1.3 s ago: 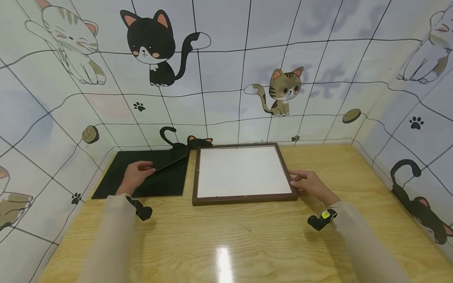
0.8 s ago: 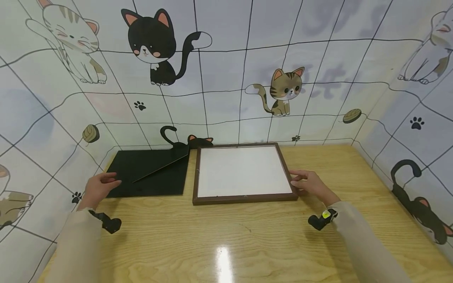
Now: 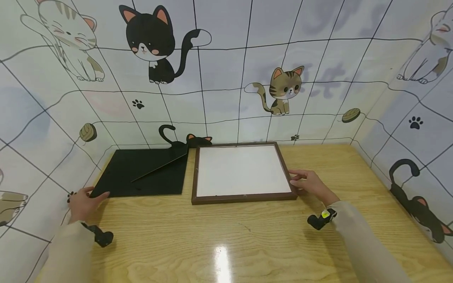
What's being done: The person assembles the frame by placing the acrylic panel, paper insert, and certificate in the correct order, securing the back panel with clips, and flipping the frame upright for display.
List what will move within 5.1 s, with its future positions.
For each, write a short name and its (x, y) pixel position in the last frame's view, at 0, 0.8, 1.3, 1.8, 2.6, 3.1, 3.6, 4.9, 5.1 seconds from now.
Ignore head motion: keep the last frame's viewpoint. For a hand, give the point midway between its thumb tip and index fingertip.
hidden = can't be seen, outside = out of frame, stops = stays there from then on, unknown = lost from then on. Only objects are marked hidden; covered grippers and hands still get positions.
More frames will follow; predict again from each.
black back panel with stand: (144, 171) (145, 172) (148, 171) (146, 167) (142, 162) (154, 163) (168, 163) (240, 165) (242, 165)
left hand: (102, 191) (102, 192) (102, 190) (94, 181) (85, 172) unknown

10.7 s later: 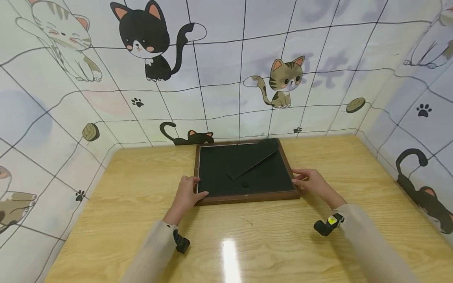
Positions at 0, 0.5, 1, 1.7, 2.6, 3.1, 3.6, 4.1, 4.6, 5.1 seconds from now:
black back panel with stand: (243, 168) (246, 191) (248, 214) stops
brown wooden picture frame: (243, 171) (246, 193) (248, 216) stops
left hand: (206, 187) (205, 213) (209, 243) (227, 261) (213, 249) (205, 234) (194, 217) (194, 216) (194, 214) (196, 218)
right hand: (295, 176) (304, 201) (313, 226) (310, 229) (305, 226) (303, 221) stops

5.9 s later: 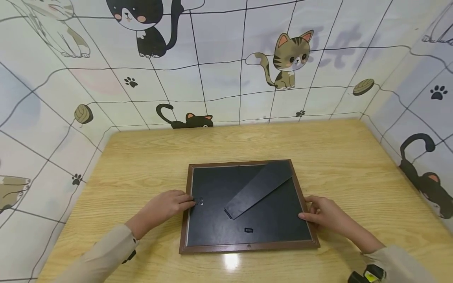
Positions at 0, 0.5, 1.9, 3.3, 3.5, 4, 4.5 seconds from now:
left hand: (190, 204) (190, 206) (192, 206) (190, 200) (190, 199) (196, 202) (225, 176)

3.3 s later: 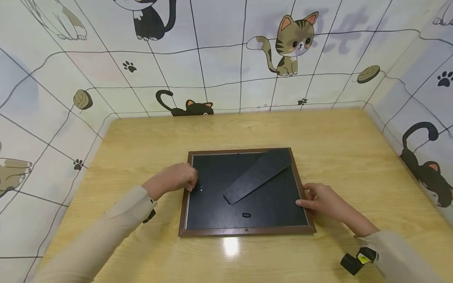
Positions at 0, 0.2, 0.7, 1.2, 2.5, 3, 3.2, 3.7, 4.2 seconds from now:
left hand: (189, 187) (189, 186) (196, 189) (224, 165) (242, 159) stops

